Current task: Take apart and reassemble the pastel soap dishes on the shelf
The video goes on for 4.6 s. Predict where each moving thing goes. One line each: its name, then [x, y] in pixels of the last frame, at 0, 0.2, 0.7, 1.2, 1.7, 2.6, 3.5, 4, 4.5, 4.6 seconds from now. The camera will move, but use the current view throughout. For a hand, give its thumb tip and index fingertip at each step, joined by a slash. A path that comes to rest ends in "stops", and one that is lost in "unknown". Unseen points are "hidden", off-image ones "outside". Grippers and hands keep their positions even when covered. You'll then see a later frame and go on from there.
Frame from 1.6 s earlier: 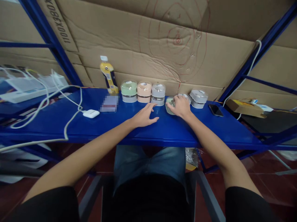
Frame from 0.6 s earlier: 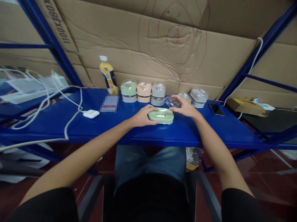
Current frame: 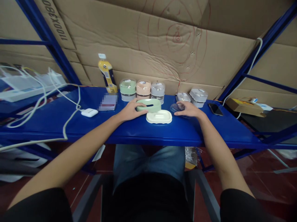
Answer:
green soap dish body: [148, 105] [147, 107] [160, 113] [160, 114] [160, 114] [184, 89] [186, 94] stops
clear soap dish lid: [177, 107] [177, 109] [167, 108] [161, 110] [161, 110] [184, 86] [185, 91] [185, 91] [185, 91] hidden
white soap dish base: [159, 117] [159, 117] [159, 117] [165, 121] [165, 122] hidden hidden hidden hidden hidden
gray soap dish body: [158, 89] [158, 89] [158, 89] [158, 89] [158, 89] [158, 89] [155, 90] [157, 92] [156, 106] [157, 107]
clear soap dish lid: hidden hidden hidden hidden [157, 86] [157, 86] [156, 87] [157, 89] [156, 103] [157, 104]
left hand: [149, 112]/[147, 109] [147, 114]/[144, 110] [161, 121]/[159, 102] [161, 124]/[159, 100] [161, 125]/[158, 99] [157, 117]/[156, 102] [157, 118]/[157, 106] [157, 117]/[157, 105] [154, 106]/[155, 102] [156, 111]/[154, 101]
right hand: [174, 115]/[175, 104] [174, 118]/[174, 106] [166, 118]/[162, 101] [158, 119]/[152, 105] [157, 120]/[150, 108] [180, 95]/[190, 86] [154, 98]/[157, 84] [160, 100]/[159, 89] [164, 111]/[163, 99] [164, 116]/[162, 102]

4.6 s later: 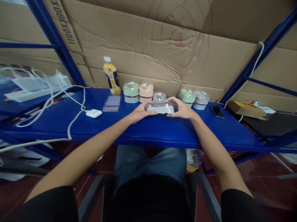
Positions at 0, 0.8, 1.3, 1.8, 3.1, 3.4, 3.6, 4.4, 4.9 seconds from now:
gray soap dish body: [160, 109] [161, 115] [152, 108] [161, 114] [172, 105] [172, 102] [171, 99] stops
clear soap dish lid: [160, 106] [175, 108] [177, 110] [164, 110] [172, 103] [172, 99] [172, 97] stops
white soap dish base: [161, 113] [163, 121] [163, 121] [163, 121] hidden hidden hidden hidden hidden
gray soap dish body: [160, 97] [160, 97] [160, 97] [160, 97] [160, 101] [159, 106] [158, 106] [159, 112] [159, 109]
clear soap dish lid: hidden [160, 96] [160, 96] [160, 96] [160, 98] [159, 103] [158, 103] [159, 109] [177, 104]
left hand: [158, 113]/[156, 103] [160, 122]/[161, 116] [151, 112]/[148, 110] [161, 123]/[159, 102] [162, 111]/[163, 102] [163, 113]/[159, 105] [162, 113]/[158, 104] [157, 122]/[158, 103] [158, 115]/[158, 110]
right hand: [167, 118]/[164, 104] [172, 110]/[176, 107] [175, 115]/[177, 107] [162, 117]/[160, 105] [167, 110]/[179, 103] unknown

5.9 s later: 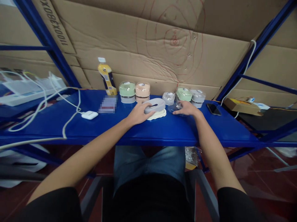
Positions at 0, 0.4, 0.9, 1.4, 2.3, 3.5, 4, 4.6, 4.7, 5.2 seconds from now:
gray soap dish body: [155, 106] [159, 113] [159, 112] [158, 104] [158, 97] stops
clear soap dish lid: [175, 107] [162, 108] [160, 109] [157, 102] [157, 94] [157, 94] [157, 94] hidden hidden hidden
white soap dish base: [158, 115] [163, 119] [160, 120] hidden hidden hidden hidden hidden hidden hidden
pink soap dish body: [142, 90] [142, 90] [142, 90] [142, 90] [141, 89] [160, 105] [157, 113] [157, 111] [155, 106] [148, 105]
clear soap dish lid: hidden hidden [142, 87] [142, 87] [141, 85] [160, 102] [157, 110] [173, 99] [173, 98] [172, 108]
left hand: [154, 112]/[151, 106] [160, 122]/[156, 102] [158, 120]/[156, 106] [158, 112]/[154, 104] [156, 93]/[153, 86] [159, 112]/[163, 99] [158, 123]/[157, 103] [155, 117]/[157, 112] [153, 112]/[153, 108] [149, 110]/[146, 107]
right hand: [172, 113]/[175, 103] [162, 117]/[158, 103] [162, 117]/[159, 105] [166, 105]/[165, 98] [165, 107]/[167, 99] [159, 111]/[163, 91] [154, 120]/[154, 104] [167, 101]/[170, 96] [167, 100]/[171, 96] [168, 114]/[171, 106]

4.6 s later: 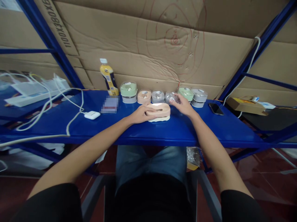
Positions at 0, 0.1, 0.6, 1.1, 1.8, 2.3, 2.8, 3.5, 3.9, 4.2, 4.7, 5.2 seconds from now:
pink soap dish body: [158, 110] [156, 105] [149, 104] [158, 113] [159, 114] [166, 89] [173, 93] stops
clear soap dish lid: [174, 99] [174, 98] [173, 108] [163, 107] [159, 111] [166, 85] [174, 89] [173, 89] [173, 89] hidden hidden hidden
pink soap dish body: [144, 97] [144, 97] [144, 97] [144, 97] [144, 97] [144, 97] [144, 97] [145, 104] [160, 113] [161, 114] [153, 105] [153, 105]
clear soap dish lid: hidden hidden hidden hidden [144, 94] [144, 94] [144, 94] [145, 102] [160, 111] [169, 104] [176, 104] [178, 103]
left hand: [156, 117]/[158, 112] [154, 112]/[154, 108] [150, 110]/[147, 107] [159, 121]/[157, 103] [159, 123]/[159, 104] [171, 93]/[161, 86] [174, 91]/[169, 87] [153, 113]/[152, 106] [160, 123]/[162, 105] [160, 122]/[160, 105] [153, 111]/[152, 109] [152, 112]/[151, 105]
right hand: [168, 101]/[171, 96] [169, 100]/[172, 96] [170, 114]/[172, 106] [161, 115]/[160, 101] [156, 120]/[154, 105] [200, 83]/[187, 87] [194, 84]/[183, 89] [179, 91]/[177, 97] [157, 124]/[154, 105] [163, 110]/[163, 102] [171, 109]/[174, 103] [172, 109]/[174, 100]

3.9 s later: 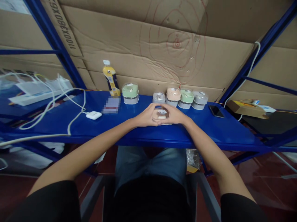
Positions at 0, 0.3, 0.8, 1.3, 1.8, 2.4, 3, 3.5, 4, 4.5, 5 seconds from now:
pink soap dish body: [161, 115] [161, 116] [154, 106] [154, 106] [160, 115] [161, 116] [159, 117] [147, 113] [146, 99] stops
clear soap dish lid: [161, 112] [169, 106] [177, 105] [179, 105] [163, 111] [163, 112] [161, 114] [148, 110] [146, 96] [145, 96] hidden
green soap dish body: [130, 91] [130, 91] [130, 91] [130, 91] [130, 91] [130, 91] [130, 91] [130, 91] [130, 91] [133, 90] [159, 109]
clear soap dish lid: hidden hidden hidden hidden hidden hidden [130, 87] [130, 87] [130, 87] [132, 86] [159, 106]
left hand: [160, 124]/[162, 107] [160, 124]/[161, 106] [154, 113]/[153, 110] [153, 113]/[152, 106] [162, 124]/[159, 104] [162, 127]/[159, 106] [161, 128]/[160, 109] [150, 122]/[137, 108] [144, 104]/[143, 97] [139, 92]/[127, 84] [156, 117]/[155, 98]
right hand: [157, 125]/[155, 107] [163, 112]/[164, 103] [172, 111]/[174, 104] [172, 111]/[175, 101] [159, 122]/[155, 107] [159, 122]/[156, 108] [158, 124]/[154, 109] [157, 115]/[159, 105] [159, 114]/[161, 109] [159, 114]/[161, 110] [160, 113]/[163, 95]

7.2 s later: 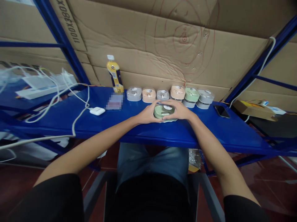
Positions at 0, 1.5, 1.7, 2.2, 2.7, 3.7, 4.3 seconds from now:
green soap dish body: [164, 112] [164, 88] [166, 89] [164, 91] stops
clear soap dish lid: [166, 109] [163, 85] stops
gray soap dish body: [134, 94] [134, 94] [134, 94] [138, 94] [150, 83] [166, 113] [159, 105]
clear soap dish lid: [134, 91] [134, 91] [134, 91] [137, 91] [146, 80] [184, 97] [181, 105]
left hand: [164, 121]/[164, 101] [168, 92]/[157, 83] [170, 92]/[158, 84] [146, 90]/[129, 87] [149, 93]/[137, 73] [160, 119]/[164, 115] [156, 109]/[153, 109]
right hand: [162, 120]/[159, 104] [185, 90]/[179, 97] [186, 90]/[179, 96] [186, 90]/[179, 96] [173, 97]/[174, 94] [177, 100]/[179, 93] [175, 111]/[178, 102]

